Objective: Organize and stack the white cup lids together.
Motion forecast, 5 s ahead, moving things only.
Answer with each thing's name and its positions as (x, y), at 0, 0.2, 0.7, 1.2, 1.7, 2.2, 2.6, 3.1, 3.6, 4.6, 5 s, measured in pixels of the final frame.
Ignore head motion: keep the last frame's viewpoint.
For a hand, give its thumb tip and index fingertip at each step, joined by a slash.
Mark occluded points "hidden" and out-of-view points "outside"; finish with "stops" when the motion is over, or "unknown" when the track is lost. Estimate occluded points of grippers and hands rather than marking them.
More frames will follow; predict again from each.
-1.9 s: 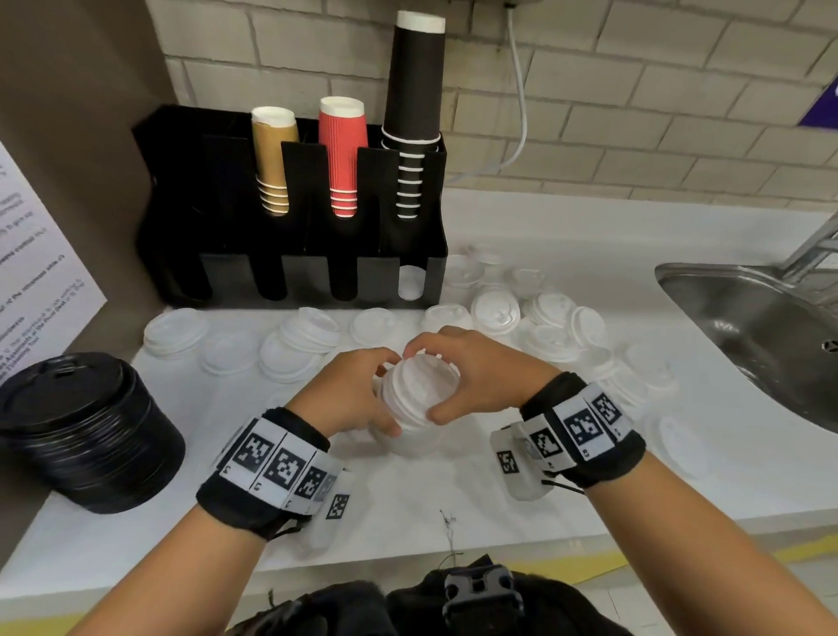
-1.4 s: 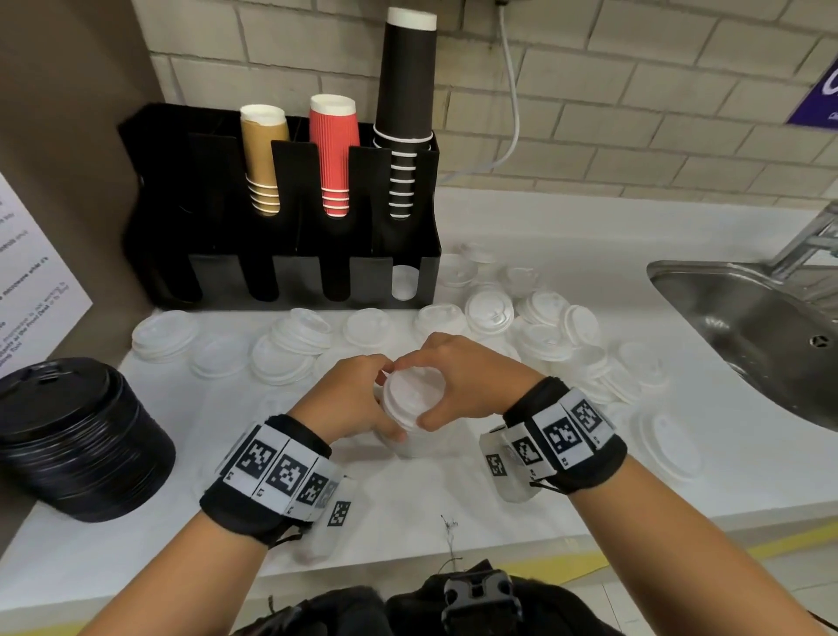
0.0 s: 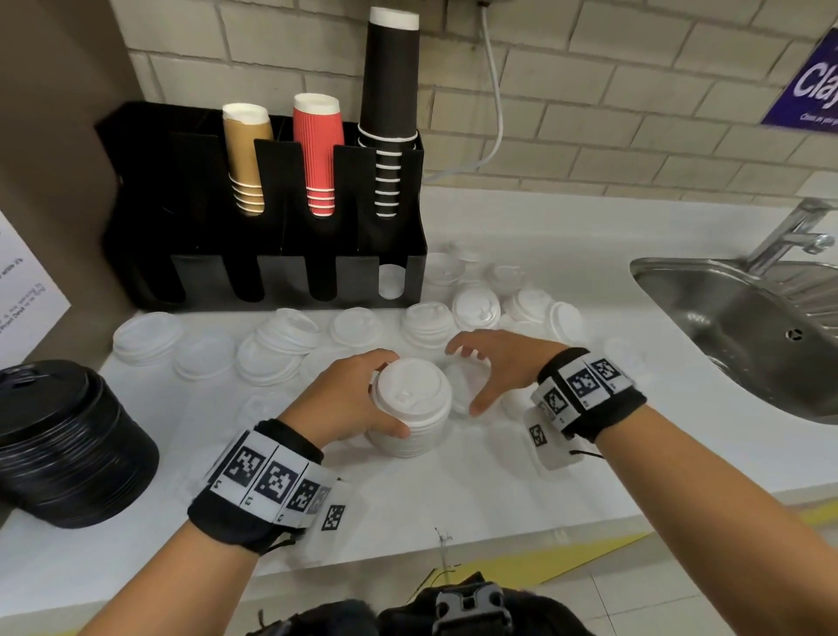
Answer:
white cup lid: (467, 379) (478, 369) (478, 374) (445, 326) (401, 386) (402, 394) hidden hidden hidden hidden hidden
white cup lid: (428, 323) (428, 323) (428, 323) (428, 323) (428, 323) (428, 323) (428, 323) (401, 319) (406, 328) (417, 362) (410, 371)
left hand: (409, 434)/(407, 366) (409, 434)/(407, 365) (410, 433)/(407, 366) (408, 432)/(407, 361) (413, 438)/(387, 338) (409, 436)/(403, 362) (413, 434)/(407, 365) (413, 434)/(406, 362) (413, 433)/(408, 361) (420, 423)/(380, 312) (418, 426)/(400, 339)
right hand: (471, 413)/(448, 355) (498, 385)/(460, 334) (439, 369)/(459, 333) (444, 335)/(446, 294) (406, 409)/(389, 354) (403, 424)/(382, 367) (427, 324)/(448, 294) (406, 344)/(409, 301) (439, 359)/(401, 313) (421, 396)/(413, 347) (405, 411)/(400, 354)

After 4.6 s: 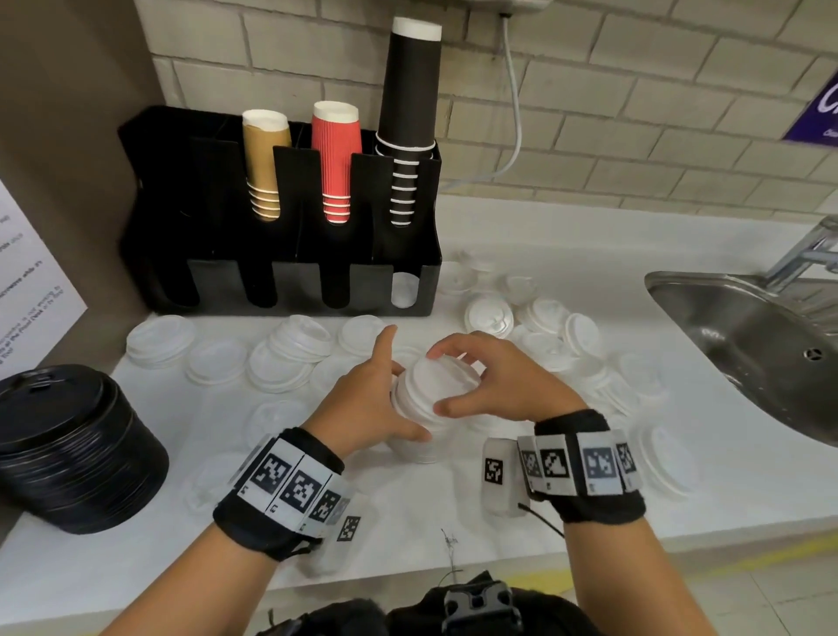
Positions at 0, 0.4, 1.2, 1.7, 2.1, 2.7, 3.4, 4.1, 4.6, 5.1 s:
stack of white cup lids: (423, 425) (423, 423) (435, 409) (435, 409) (435, 406) (436, 414) (445, 400) (437, 407) (437, 412) (447, 398)
white cup lid: hidden hidden hidden (542, 415) (482, 371) (439, 377) hidden hidden hidden hidden
white cup lid: (668, 460) (668, 460) (668, 460) (668, 460) (668, 460) (668, 460) (645, 440) (484, 381) (448, 374) hidden
left hand: (432, 438)/(394, 322) (430, 441)/(413, 350) (436, 435)/(434, 372) (436, 433)/(433, 374) (444, 428)/(435, 358) (444, 429)/(423, 332) (450, 422)/(440, 361) (453, 424)/(430, 333) (448, 419)/(403, 294) (454, 422)/(438, 358)
right hand: (435, 411)/(427, 360) (417, 425)/(413, 366) (519, 430)/(539, 410) (521, 435)/(538, 398) (475, 385)/(477, 337) (432, 402)/(426, 351) (628, 450)/(661, 417) (462, 385)/(475, 342) (428, 396)/(437, 338) (522, 358)/(551, 334)

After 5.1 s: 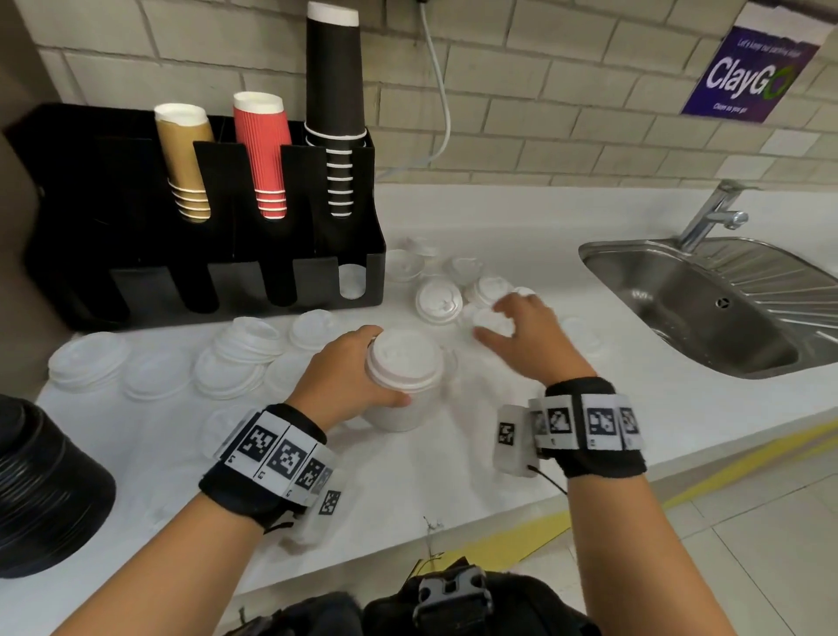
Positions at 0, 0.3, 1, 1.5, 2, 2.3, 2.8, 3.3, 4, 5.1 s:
white cup lid: hidden (565, 395) (431, 350) (403, 352) hidden hidden hidden hidden hidden hidden
white cup lid: hidden hidden hidden hidden hidden hidden hidden (540, 338) (548, 330) (517, 339)
left hand: (412, 401)/(391, 343) (423, 391)/(383, 315) (417, 396)/(372, 305) (413, 396)/(364, 300) (416, 394)/(395, 342) stops
right hand: (471, 333)/(496, 307) (545, 413)/(589, 374) (421, 363)/(419, 316) (391, 373)/(384, 321) (472, 335)/(488, 304) (474, 347)/(494, 300) (527, 314)/(536, 293) (529, 367)/(564, 329) (545, 351)/(575, 327) (510, 351)/(512, 316)

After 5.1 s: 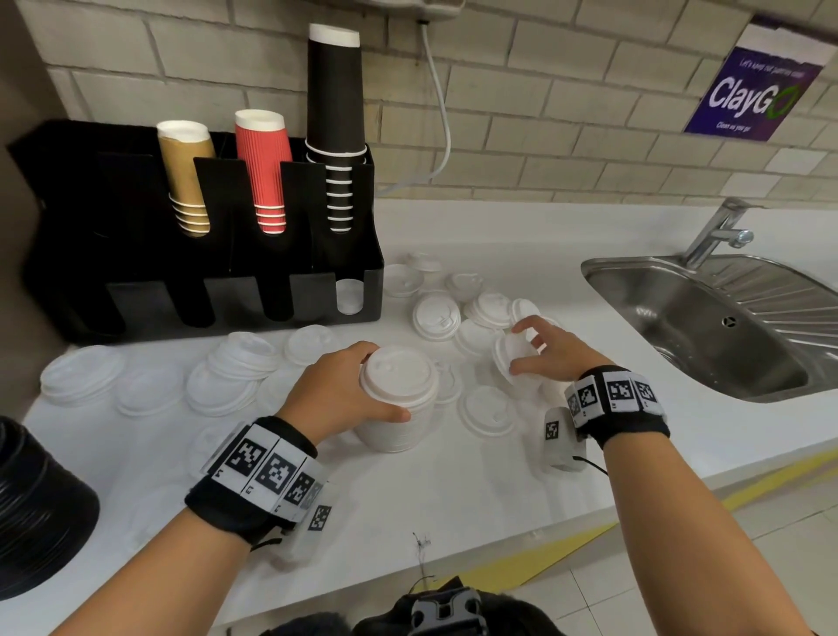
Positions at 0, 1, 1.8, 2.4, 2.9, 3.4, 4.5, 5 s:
white cup lid: (516, 358) (393, 369) hidden hidden hidden hidden hidden hidden
white cup lid: (478, 337) (478, 337) (478, 337) (466, 347) (414, 355) (395, 365) hidden hidden
left hand: (410, 414)/(389, 358) (409, 417)/(384, 352) (412, 413)/(386, 355) (411, 415)/(386, 357) (415, 412)/(372, 323) (414, 414)/(361, 311) (414, 410)/(387, 354) (415, 408)/(387, 353)
right hand: (508, 370)/(511, 334) (383, 397)/(366, 346) (480, 361)/(487, 343) (463, 373)/(470, 327) (411, 374)/(397, 327) (390, 393)/(374, 338) (432, 339)/(429, 290) (464, 341)/(467, 302)

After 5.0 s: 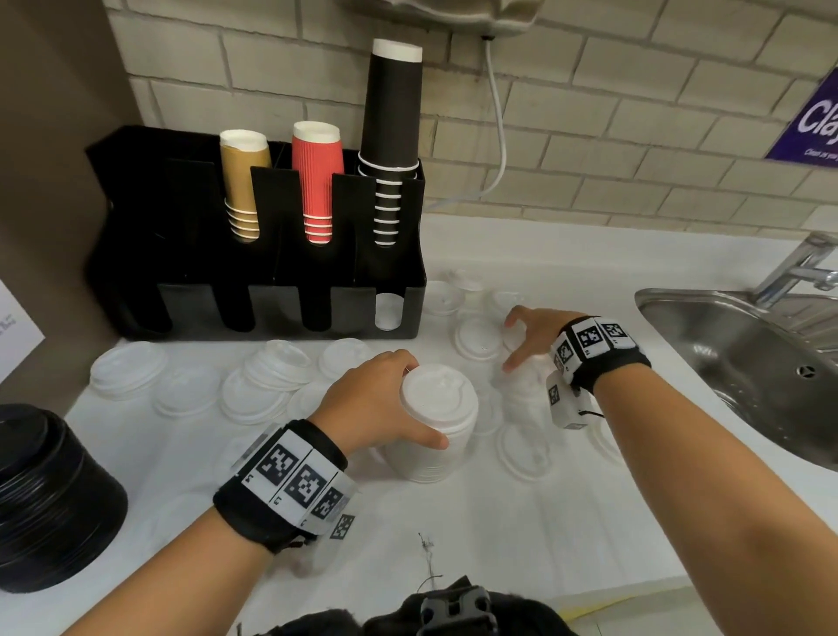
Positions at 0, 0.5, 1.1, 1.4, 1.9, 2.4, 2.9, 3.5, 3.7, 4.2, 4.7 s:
white cup lid: hidden hidden (471, 320) (448, 323) (439, 377) hidden hidden hidden hidden hidden hidden
white cup lid: hidden hidden hidden hidden hidden hidden hidden hidden (520, 339) (490, 309) (447, 375)
left hand: (448, 443)/(423, 378) (447, 444)/(422, 378) (447, 445)/(421, 378) (447, 442)/(422, 373) (449, 426)/(401, 317) (450, 425)/(426, 364) (451, 425)/(425, 364) (448, 428)/(423, 364) (448, 426)/(423, 363) (450, 425)/(425, 364) (453, 425)/(402, 310)
right hand: (504, 369)/(509, 327) (456, 319)/(463, 313) (456, 321)/(473, 299) (449, 329)/(443, 301) (442, 402)/(421, 344) (458, 346)/(459, 311) (520, 359)/(531, 318) (505, 333)/(520, 319) (515, 356)/(516, 321) (488, 314)/(499, 290) (447, 397)/(427, 344)

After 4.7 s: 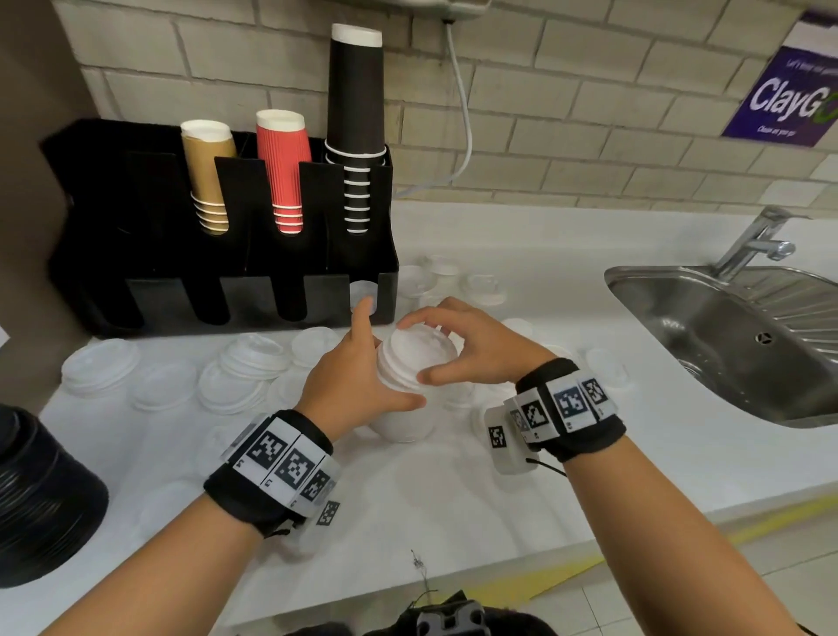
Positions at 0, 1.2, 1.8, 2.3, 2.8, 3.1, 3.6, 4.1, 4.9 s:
stack of white cup lids: (410, 395) (412, 384) (411, 384) (412, 384) (414, 380) (415, 378) (415, 380) (411, 388) (414, 377)
white cup lid: hidden (518, 334) (469, 307) (479, 349) (472, 343) (472, 343) hidden hidden hidden
white cup lid: hidden hidden hidden hidden hidden (473, 299) (443, 284) (414, 347) hidden
left hand: (427, 401)/(373, 294) (428, 401)/(401, 339) (429, 401)/(403, 339) (428, 402)/(403, 339) (426, 404)/(396, 345) (425, 403)/(398, 344) (427, 404)/(401, 341) (426, 399)/(370, 280) (431, 392)/(401, 334)
right hand: (420, 375)/(399, 325) (537, 366)/(541, 342) (498, 299)/(483, 281) (507, 335)/(487, 324) (471, 298)/(484, 283) (459, 302)/(486, 294) (442, 286)/(433, 263) (418, 368)/(392, 321) (427, 282)/(419, 285)

